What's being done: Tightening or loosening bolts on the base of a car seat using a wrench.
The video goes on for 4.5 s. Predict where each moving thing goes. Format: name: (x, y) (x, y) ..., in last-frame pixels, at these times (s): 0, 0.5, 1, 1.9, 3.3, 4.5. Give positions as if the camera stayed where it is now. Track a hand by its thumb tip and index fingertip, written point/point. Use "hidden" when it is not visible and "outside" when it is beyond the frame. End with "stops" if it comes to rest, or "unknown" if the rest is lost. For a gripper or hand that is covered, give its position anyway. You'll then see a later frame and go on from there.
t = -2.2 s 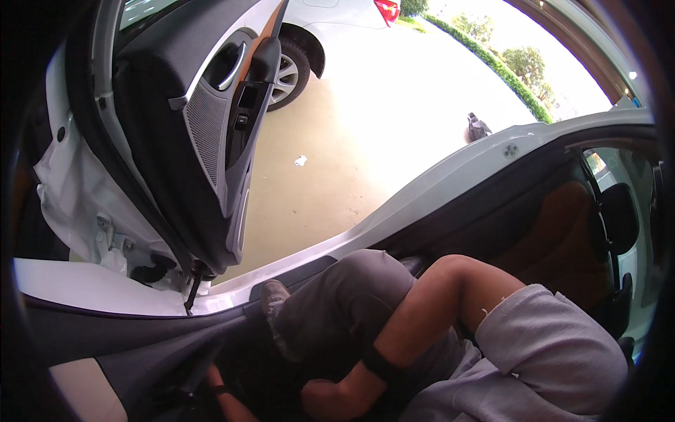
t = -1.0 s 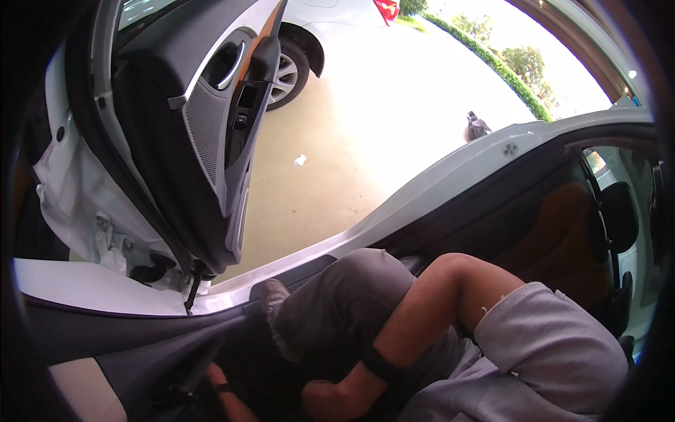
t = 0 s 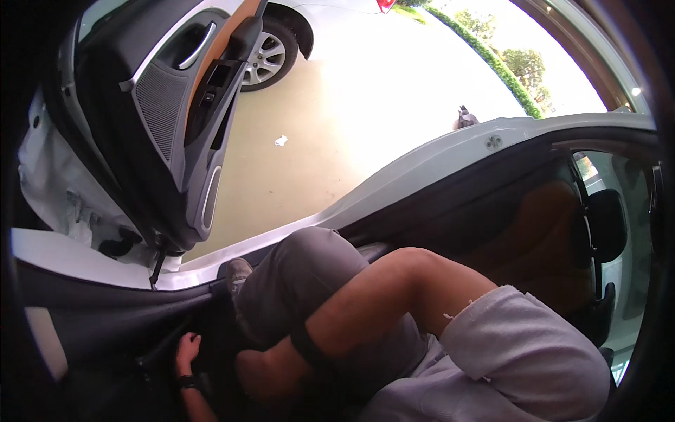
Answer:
silver combination wrench: hidden hidden (233, 366) (197, 381) (204, 359) (203, 325)
left hand: (198, 337)/(193, 336) (228, 380)/(232, 384) (248, 374)/(258, 376) (207, 377)/(211, 364) (248, 382)/(246, 374) (262, 368)/(263, 363)
right hand: (275, 387)/(266, 379) (214, 366)/(203, 349) (200, 345)/(189, 328) (207, 391)/(223, 397) (217, 367)/(223, 372) (208, 325)/(218, 323)

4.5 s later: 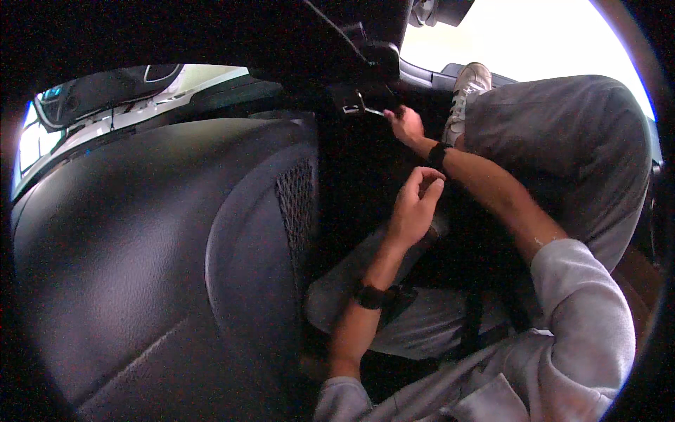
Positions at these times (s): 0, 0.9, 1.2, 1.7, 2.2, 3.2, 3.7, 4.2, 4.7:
silver combination wrench: (377, 112) (373, 132) (369, 132) (378, 106) (377, 126) (359, 137) (373, 119) (387, 117) (372, 127)
left hand: (439, 183)/(440, 178) (462, 184)/(458, 178) (463, 190)/(457, 181) (469, 199)/(464, 188) (462, 195)/(454, 186) (438, 183)/(437, 177) (436, 177)/(437, 172) (445, 180)/(444, 175) (445, 178)/(442, 173)
right hand: (383, 114)/(394, 118) (388, 140)/(395, 143) (384, 140)/(390, 142) (398, 109)/(402, 108) (388, 130)/(394, 135) (359, 150)/(365, 154) (383, 130)/(391, 133) (391, 125)/(403, 131) (383, 136)/(389, 140)

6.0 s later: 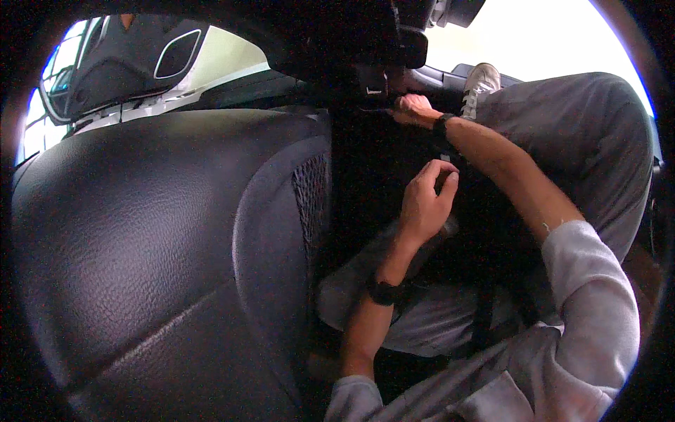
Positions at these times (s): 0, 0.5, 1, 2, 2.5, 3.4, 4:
silver combination wrench: (382, 110) (395, 122) (395, 121) (386, 118) (384, 115) (389, 113) (388, 126)
left hand: (457, 176)/(454, 171) (464, 172)/(460, 168) (477, 178)/(474, 172) (462, 177)/(459, 172) (467, 178)/(464, 172) (467, 178)/(463, 173) (475, 180)/(471, 172)
right hand: (392, 110)/(403, 108) (394, 133)/(407, 141) (405, 138)/(411, 143) (403, 134)/(409, 136) (398, 123)/(406, 128) (404, 117)/(413, 121) (399, 132)/(408, 140)

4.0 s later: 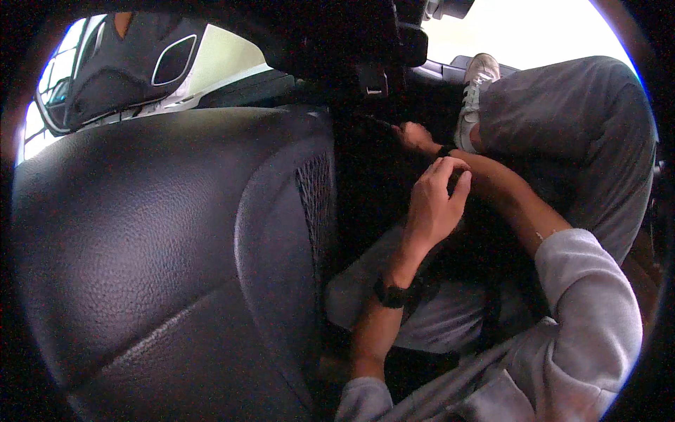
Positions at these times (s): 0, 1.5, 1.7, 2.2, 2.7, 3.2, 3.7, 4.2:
silver combination wrench: (385, 123) (388, 106) (382, 104) (392, 110) (385, 127) (388, 127) (384, 104) (387, 111)
right hand: (397, 129)/(405, 136) (401, 106)/(407, 105) (398, 105)/(404, 105) (404, 110)/(411, 114) (403, 135)/(410, 140) (394, 143)/(397, 147) (398, 108)/(407, 105) (400, 117)/(410, 121)

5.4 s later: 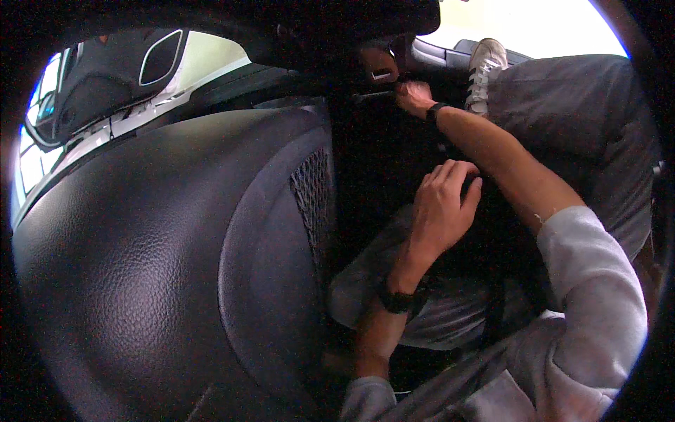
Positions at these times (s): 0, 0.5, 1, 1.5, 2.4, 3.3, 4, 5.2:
silver combination wrench: (379, 94) (393, 102) (374, 118) (367, 121) (369, 113) (373, 107) (379, 110) (390, 89)
left hand: (478, 181)/(473, 173) (479, 182)/(474, 172) (476, 179)/(470, 169) (476, 179)/(471, 170) (476, 181)/(470, 169) (456, 180)/(449, 171) (475, 182)/(469, 171) (478, 184)/(473, 173)
right hand: (397, 97)/(404, 95) (404, 111)/(411, 113) (382, 127)/(390, 134) (374, 127)/(380, 131) (384, 118)/(388, 122) (385, 113)/(393, 118) (387, 124)/(393, 128) (405, 98)/(411, 98)

